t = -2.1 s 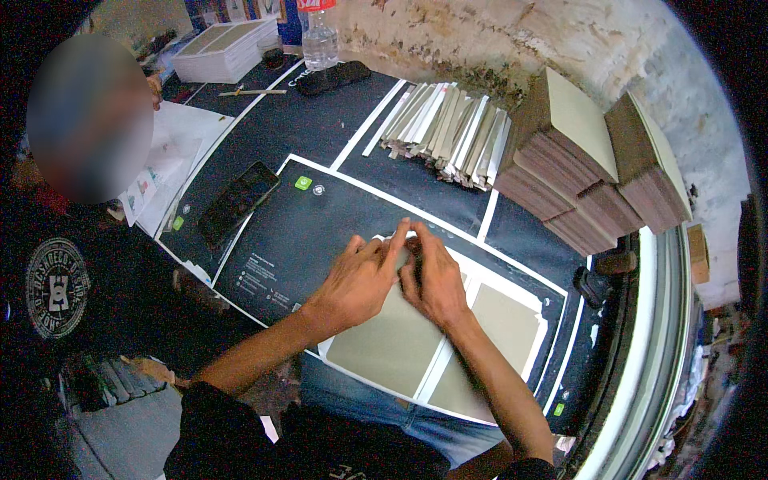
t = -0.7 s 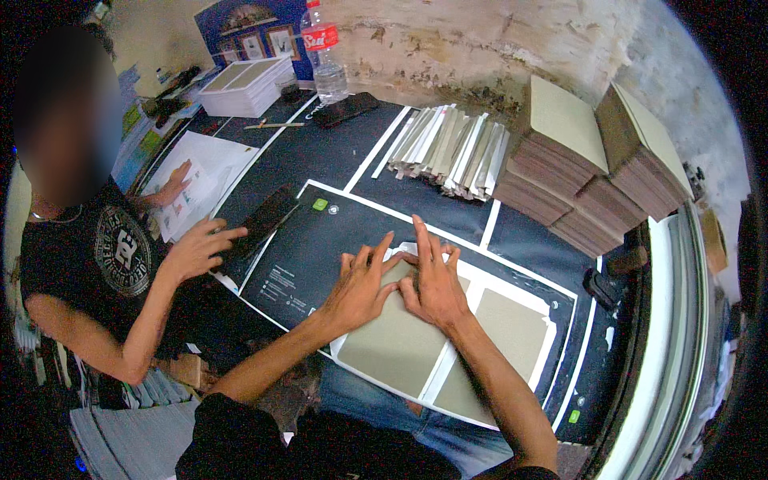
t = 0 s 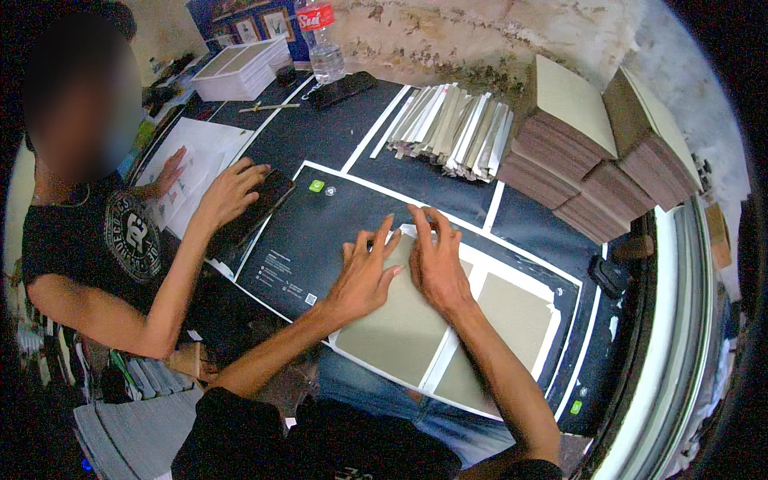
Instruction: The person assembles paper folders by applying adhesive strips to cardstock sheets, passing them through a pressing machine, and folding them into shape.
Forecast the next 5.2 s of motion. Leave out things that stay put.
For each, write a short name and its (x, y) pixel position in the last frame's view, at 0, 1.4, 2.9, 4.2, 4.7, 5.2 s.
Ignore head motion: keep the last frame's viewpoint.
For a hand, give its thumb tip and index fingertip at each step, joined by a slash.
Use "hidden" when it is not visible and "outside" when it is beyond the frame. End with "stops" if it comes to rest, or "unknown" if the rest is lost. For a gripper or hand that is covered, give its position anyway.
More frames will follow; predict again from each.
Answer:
white folder cover with two grey cardboard panels: (448, 326) (449, 324) (447, 325) (451, 319) (452, 322) (408, 297)
left hand: (396, 271)/(392, 228) (400, 271)/(385, 212) (400, 272)/(379, 207) (405, 273)/(404, 215) (485, 323)/(484, 269) (441, 298)/(435, 242)
right hand: (421, 256)/(413, 207) (425, 255)/(419, 199) (414, 260)/(412, 201) (463, 258)/(455, 222) (579, 263)/(584, 258) (575, 271)/(581, 259)

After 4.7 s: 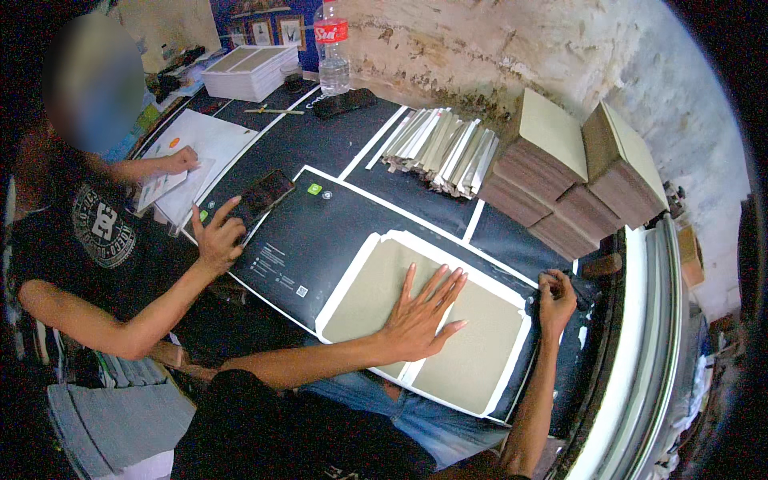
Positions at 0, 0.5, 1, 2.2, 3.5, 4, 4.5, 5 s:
white folder cover with two grey cardboard panels: (427, 324) (387, 299) (365, 277) (372, 271) stops
left hand: (460, 322)/(460, 273) (419, 297)/(416, 247) (415, 268)/(415, 241) (333, 127)/(302, 95) (354, 108)/(322, 91) (359, 115)/(323, 89) (351, 121)/(322, 91) (345, 114)/(316, 88)
right hand: (548, 275)/(553, 270) (544, 283)/(551, 272) (531, 281)/(548, 266) (528, 318)/(538, 305) stops

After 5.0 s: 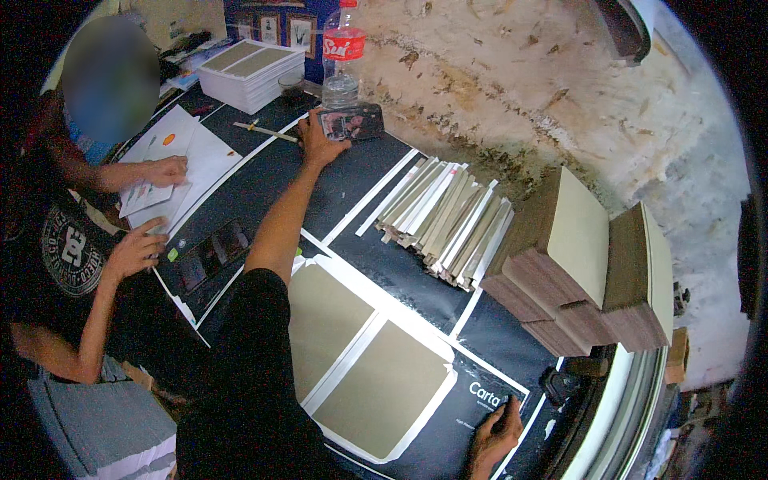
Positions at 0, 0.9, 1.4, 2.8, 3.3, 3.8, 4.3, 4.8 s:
left hand: (348, 145)/(321, 108) (345, 145)/(311, 106) (346, 149)/(307, 114) (323, 300)/(306, 229) (390, 359)/(415, 327) (415, 376)/(439, 349) (420, 419)/(432, 418) outside
right hand: (503, 411)/(515, 401) (502, 411)/(515, 400) (500, 409)/(516, 398) (490, 403)/(517, 390) (490, 408)/(512, 398) (487, 411)/(514, 400) (480, 404)/(516, 400) (493, 439)/(503, 432)

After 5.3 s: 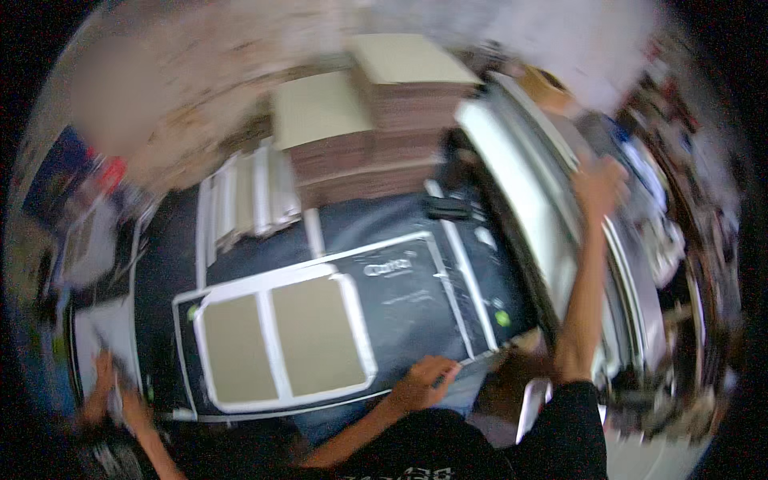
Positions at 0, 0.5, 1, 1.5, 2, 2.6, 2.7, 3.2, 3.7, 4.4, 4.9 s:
left hand: (457, 374)/(456, 367) (461, 367)/(464, 357) (469, 364)/(472, 350) (464, 354)/(463, 355) (467, 358)/(458, 365) (471, 362)/(476, 348) (470, 362)/(474, 349) (472, 347)/(475, 338) (472, 355)/(468, 359) (473, 372)/(465, 374) (444, 384)/(437, 378)
right hand: (583, 169)/(607, 160) (582, 191)/(600, 180) (425, 228)/(428, 217) (430, 222)/(431, 227) (424, 264)/(438, 234) (458, 320)/(476, 291) (461, 320)/(479, 292) (470, 306)/(486, 277) (482, 300)/(492, 287) (489, 301)/(494, 302) (490, 307)/(497, 305)

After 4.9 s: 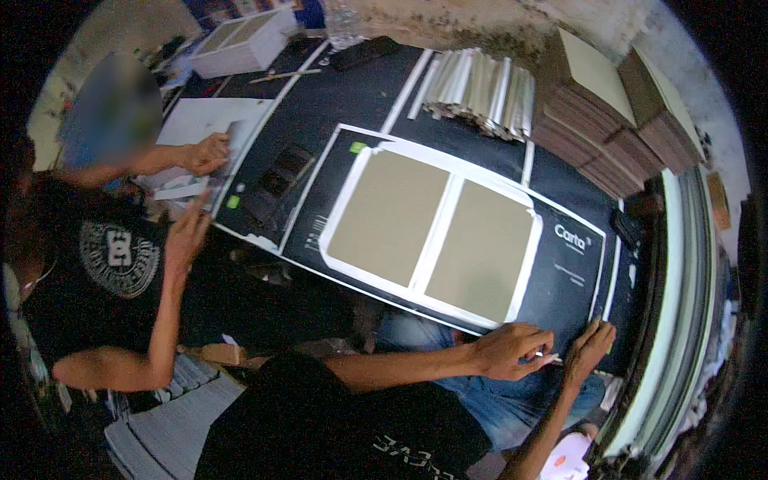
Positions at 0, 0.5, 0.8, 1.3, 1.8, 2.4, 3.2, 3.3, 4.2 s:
left hand: (550, 363)/(547, 354) (540, 368)/(538, 347) (539, 371)/(536, 348) (576, 365)/(563, 357) (568, 367)/(556, 361) (563, 366)/(551, 362) (548, 363)/(536, 359) (545, 364)/(534, 360) (557, 369)/(549, 363)
right hand: (598, 323)/(600, 325) (584, 314)/(583, 322) (583, 317)/(584, 320) (596, 316)/(597, 323) (597, 320)/(601, 320) (590, 328)/(611, 320) (578, 204)/(585, 193) (565, 203)/(583, 188) (566, 208)/(595, 196)

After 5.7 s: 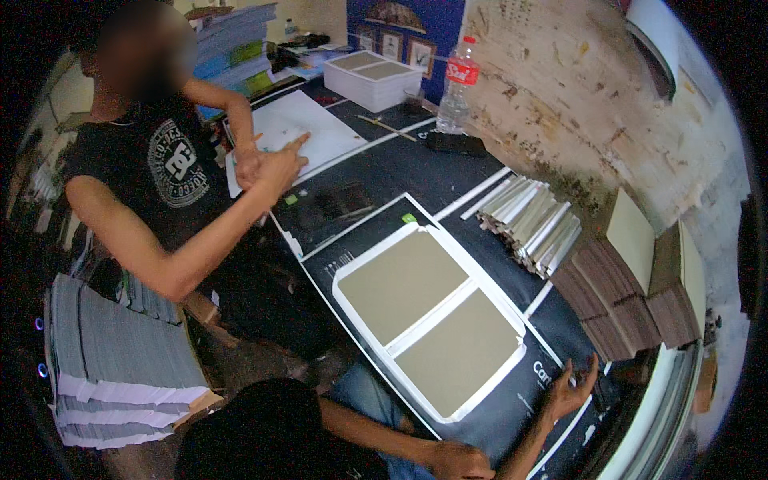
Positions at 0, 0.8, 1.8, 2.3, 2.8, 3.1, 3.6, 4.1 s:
left hand: outside/(478, 479) outside/(477, 475) outside/(480, 479) outside outside/(468, 477) outside/(458, 479) (466, 468)/(469, 465) (457, 473)/(472, 468)
right hand: (575, 362)/(594, 355) (580, 370)/(577, 366) (574, 366)/(584, 362) (573, 365)/(586, 359) (566, 360)/(582, 353) (567, 377)/(585, 360) (558, 365)/(565, 355) (669, 383)/(675, 386)

